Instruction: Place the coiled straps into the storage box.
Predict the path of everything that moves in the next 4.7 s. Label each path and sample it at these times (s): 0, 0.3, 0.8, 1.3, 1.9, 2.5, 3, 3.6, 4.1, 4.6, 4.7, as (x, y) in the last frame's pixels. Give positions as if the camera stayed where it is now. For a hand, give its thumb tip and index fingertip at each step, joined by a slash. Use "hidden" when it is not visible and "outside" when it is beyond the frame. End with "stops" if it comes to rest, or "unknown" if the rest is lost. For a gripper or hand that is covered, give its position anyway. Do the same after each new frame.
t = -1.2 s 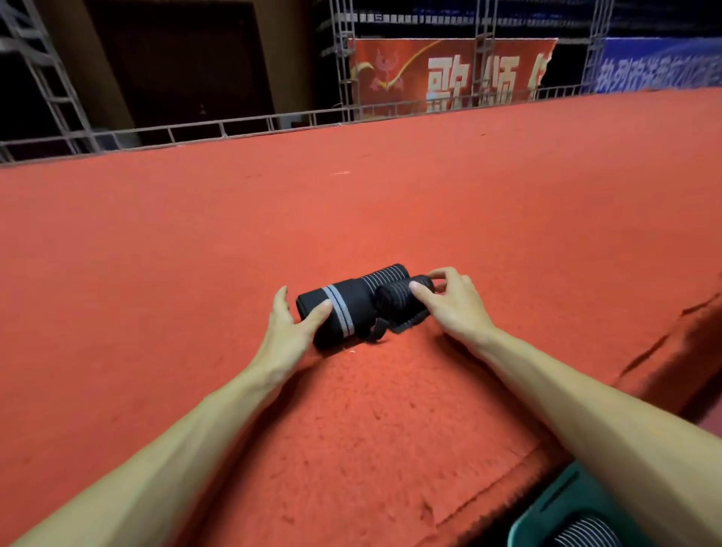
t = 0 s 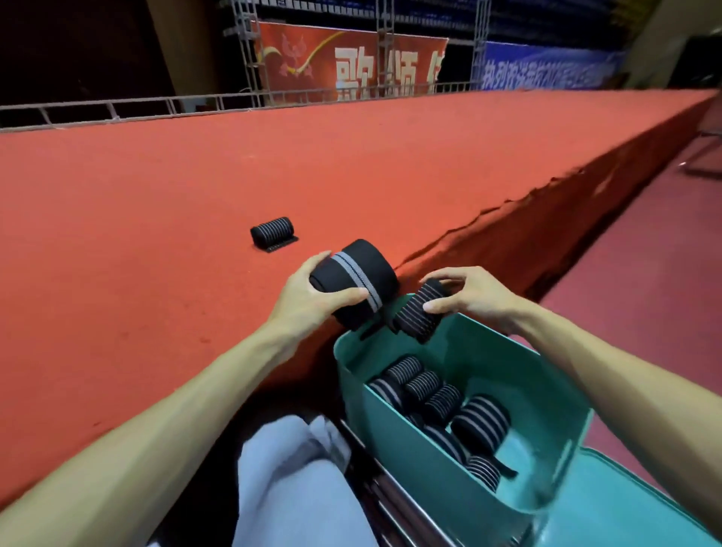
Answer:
large black coiled strap with two grey stripes: (354, 282) (441, 331) (445, 346) (427, 331) (427, 339) (420, 376) (428, 375) stops
small black pinstriped coiled strap: (422, 310) (514, 413) (524, 456) stops
small black pinstriped coiled strap: (272, 232) (272, 232) (272, 232) (272, 232) (272, 232) (272, 232) (272, 232) (272, 232) (280, 229) (348, 274) (374, 293)
left hand: (373, 295)/(344, 258) (454, 344)/(434, 308) (459, 358)/(434, 324) (445, 344)/(419, 312) (435, 339)/(426, 330) (394, 332)/(401, 322) (307, 260)/(315, 250) (261, 230)/(252, 216) (279, 237)/(274, 226) (354, 292)/(341, 267) (382, 313)/(366, 287)
right hand: (424, 311)/(420, 287) (511, 406)/(499, 384) (538, 441)/(522, 427) (451, 288)/(428, 300) (430, 333)/(424, 325) (427, 367)/(435, 359) (343, 256)/(337, 253) (304, 230)/(301, 234) (298, 220)/(302, 215) (363, 264)/(356, 255) (385, 288)/(378, 275)

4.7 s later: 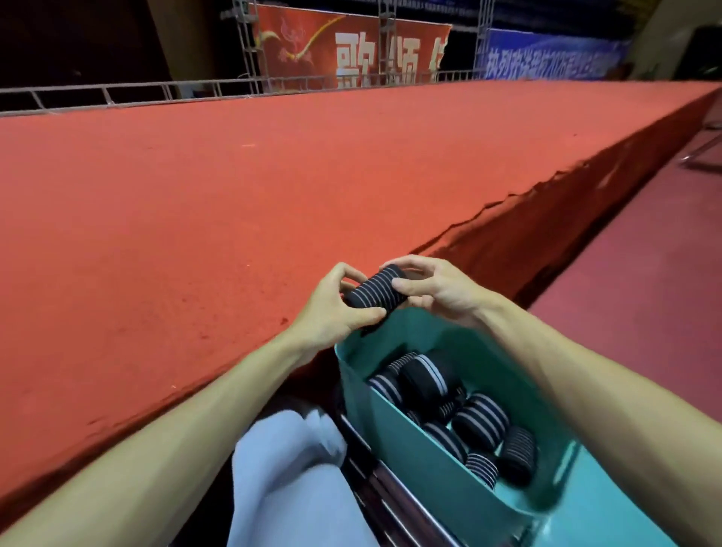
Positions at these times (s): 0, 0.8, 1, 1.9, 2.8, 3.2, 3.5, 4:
small black pinstriped coiled strap: (377, 292) (450, 401) (461, 406) (461, 406) (461, 406) hidden hidden hidden
teal plastic box lid: (604, 513) (604, 513) (604, 513) outside outside (490, 331) (464, 369) (458, 376)
left hand: (385, 312)/(369, 285) (451, 367)/(457, 366) (485, 392)/(494, 390) outside (549, 336)/(533, 319) (402, 329)/(407, 330) (387, 384)/(384, 395) (389, 391)/(365, 382)
right hand: (388, 287)/(382, 273) (465, 393)/(466, 380) (500, 378)/(495, 361) outside outside (606, 357)/(618, 350) (582, 393)/(590, 401) (569, 405)/(578, 413)

